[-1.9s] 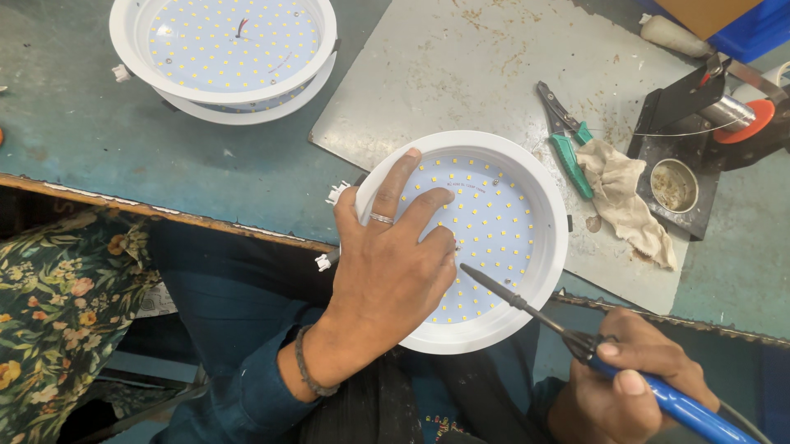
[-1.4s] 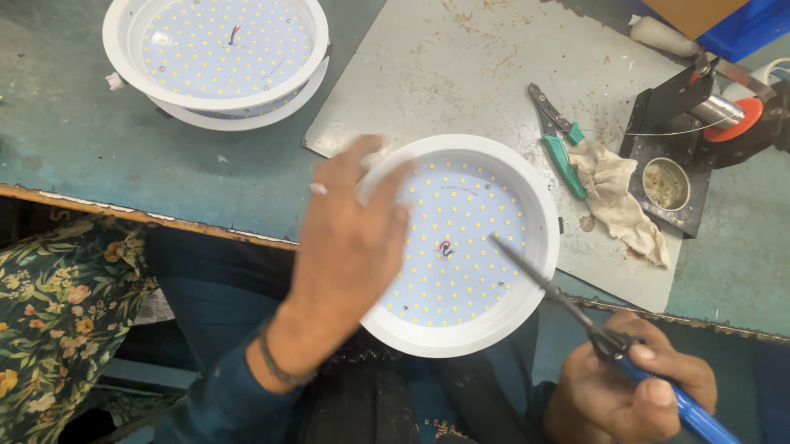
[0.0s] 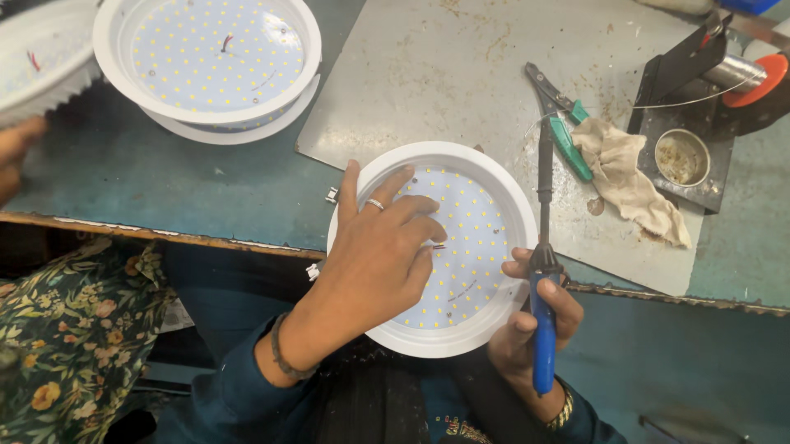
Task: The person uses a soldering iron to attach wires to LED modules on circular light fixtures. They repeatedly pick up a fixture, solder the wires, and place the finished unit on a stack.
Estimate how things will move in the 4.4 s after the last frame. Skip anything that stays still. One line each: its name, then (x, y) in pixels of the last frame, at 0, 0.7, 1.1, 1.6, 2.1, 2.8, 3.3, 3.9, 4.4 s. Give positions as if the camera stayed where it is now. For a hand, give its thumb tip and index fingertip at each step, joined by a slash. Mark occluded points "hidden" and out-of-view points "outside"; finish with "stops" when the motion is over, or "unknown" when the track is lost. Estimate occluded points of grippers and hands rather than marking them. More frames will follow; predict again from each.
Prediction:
blue-handled soldering iron: (544, 269) (542, 261) (569, 238) (542, 273) (552, 243) (551, 243) (550, 245) (565, 274) (583, 215)
left hand: (427, 251)/(438, 243) (431, 251)/(431, 246) (433, 237)/(435, 231) (429, 242)/(433, 231) (428, 244)/(433, 232) (410, 245)/(437, 226) (412, 249)/(443, 234) (430, 277)/(434, 252) (427, 250)/(425, 246)
right hand: (520, 326)/(545, 284) (519, 313)/(541, 272) (549, 298)/(569, 255) (497, 294)/(536, 281) (507, 287)/(543, 257) (510, 287)/(543, 252) (507, 284)/(544, 257) (504, 297)/(566, 280) (521, 266)/(575, 226)

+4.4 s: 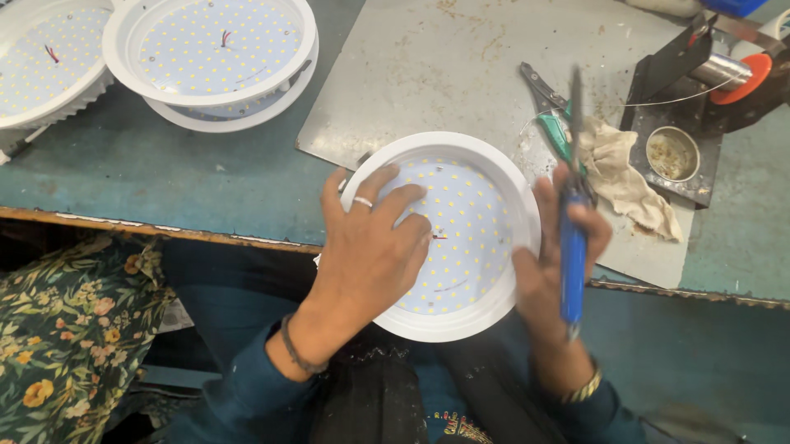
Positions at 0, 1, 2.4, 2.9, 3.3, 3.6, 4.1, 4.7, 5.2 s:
blue-handled soldering iron: (574, 201) (549, 238) (546, 240) (600, 252) (578, 289) (558, 276) (570, 282) (573, 278) outside
left hand: (423, 238)/(421, 234) (436, 236)/(432, 232) (432, 235)/(425, 236) (434, 238)/(421, 243) (433, 239)/(421, 241) (432, 236)/(419, 240) (432, 237)/(420, 240) (433, 236)/(420, 239) (414, 163)/(417, 131)
right hand: (515, 253)/(565, 211) (498, 289)/(541, 268) (496, 288)/(540, 266) (601, 304)/(639, 274) (629, 308)/(661, 290) (595, 290)/(599, 278) (610, 293)/(643, 278) (621, 288)/(643, 277) outside

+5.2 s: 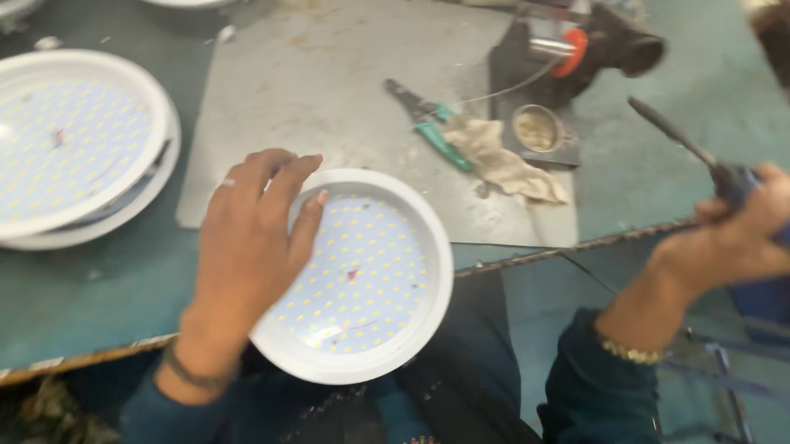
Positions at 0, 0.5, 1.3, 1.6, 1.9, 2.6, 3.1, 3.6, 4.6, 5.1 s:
blue-handled soldering iron: (738, 185) (692, 105) (665, 120) stops
round white LED light fixture: (349, 275) (354, 271) (387, 240) (383, 252) (370, 273) (401, 266) (394, 256) (384, 218) (315, 95) (315, 95)
round white LED light fixture: hidden hidden hidden hidden hidden hidden hidden (382, 295) (256, 270) (263, 257)
left hand: (322, 209)/(316, 177) (270, 236)/(263, 190) (327, 279)/(325, 255) (357, 279)/(364, 254) (351, 302)/(368, 276) (358, 293)/(359, 273) (410, 362)/(386, 343) (353, 305)/(340, 289) (180, 322)/(212, 342) (273, 322)/(227, 291)
right hand: (772, 188)/(755, 176) (680, 113)/(701, 96) (433, 205)/(446, 137) (428, 174)/(430, 134) (452, 139)/(446, 121) (418, 115)/(425, 96) (490, 212)/(495, 191) (426, 322)/(450, 282) (327, 272)/(325, 261) (326, 265)/(322, 257)

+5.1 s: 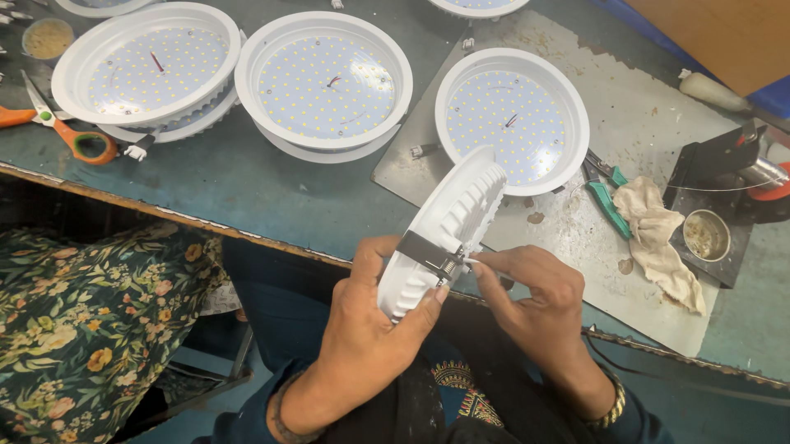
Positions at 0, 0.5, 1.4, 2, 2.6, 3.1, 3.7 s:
round white LED light fixture: (442, 234) (443, 234) (451, 229) (444, 248) (446, 240) (492, 318) (485, 257)
left hand: (438, 291)/(414, 248) (441, 293)/(416, 252) (464, 300)/(437, 244) (445, 299)/(426, 240) (442, 301)/(422, 246) (475, 403)/(500, 393) (454, 320)/(488, 309)
right hand: (481, 267)/(481, 258) (473, 264)/(474, 260) (481, 262)/(480, 256) (475, 272)/(480, 273) (477, 267)/(481, 267) (597, 310)/(583, 268) (552, 297)/(586, 239)

